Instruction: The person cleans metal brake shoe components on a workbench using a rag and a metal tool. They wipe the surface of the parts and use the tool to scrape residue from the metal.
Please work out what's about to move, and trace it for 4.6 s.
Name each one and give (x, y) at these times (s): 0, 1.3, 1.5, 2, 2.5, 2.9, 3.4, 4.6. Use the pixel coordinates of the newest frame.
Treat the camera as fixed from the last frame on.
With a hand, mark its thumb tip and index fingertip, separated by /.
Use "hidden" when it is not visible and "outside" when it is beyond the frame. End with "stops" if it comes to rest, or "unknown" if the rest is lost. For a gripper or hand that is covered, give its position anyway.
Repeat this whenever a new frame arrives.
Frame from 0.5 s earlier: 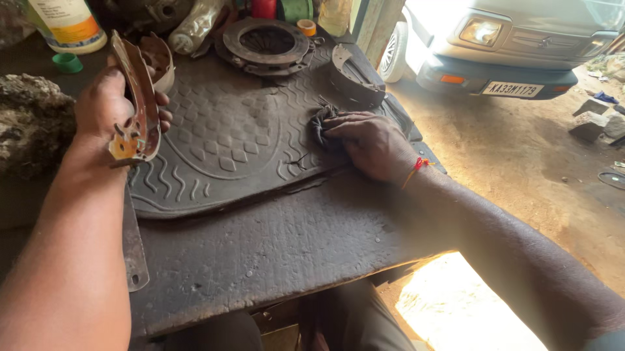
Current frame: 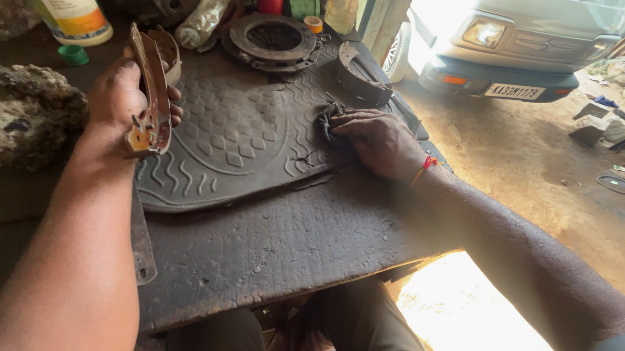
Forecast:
rusty brown brake shoe: (154, 93) (225, 113) (227, 111) (231, 112) (233, 108) (230, 108) (227, 107) (236, 124)
dark rag: (331, 124) (332, 124) (332, 126) (332, 125) (334, 125) (322, 139) (270, 101) (276, 28)
left hand: (136, 59)/(163, 61) (214, 68)/(230, 70) (216, 66)/(230, 68) (220, 61)/(235, 78) (223, 61)/(236, 77) (218, 61)/(235, 75) (212, 60)/(231, 73) (227, 71)/(236, 85)
right hand: (360, 141)/(336, 128) (361, 139)/(339, 129) (361, 143)/(338, 131) (365, 141)/(342, 133) (364, 143)/(345, 138) (354, 149)/(334, 146) (266, 141)/(240, 127) (271, 47)/(260, 33)

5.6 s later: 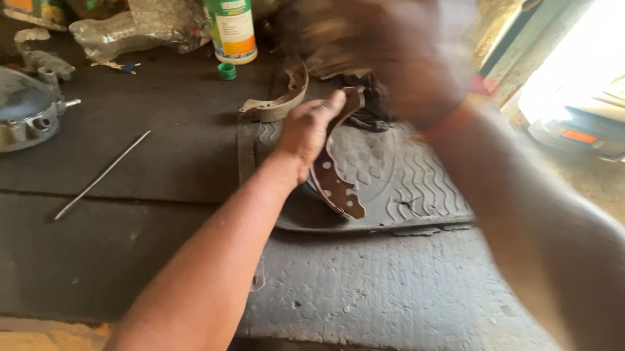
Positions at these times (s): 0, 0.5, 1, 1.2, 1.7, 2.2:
rusty brown brake shoe: (327, 164) (341, 165) (341, 178) (342, 176) (337, 185) (339, 160)
wad of dirty cotton waste: (317, 37) (376, 106) (392, 109) (397, 115) (391, 131) (378, 160)
left hand: (337, 93)/(346, 112) (345, 110)/(349, 114) (346, 111)/(349, 121) (351, 113)/(352, 129) (348, 111)/(355, 129) (350, 112)/(354, 135)
right hand: (348, 41)/(327, 19) (369, 128)/(377, 111) (383, 158)/(363, 145) (383, 157)/(364, 137) (370, 170)/(350, 155) (391, 208)/(352, 200)

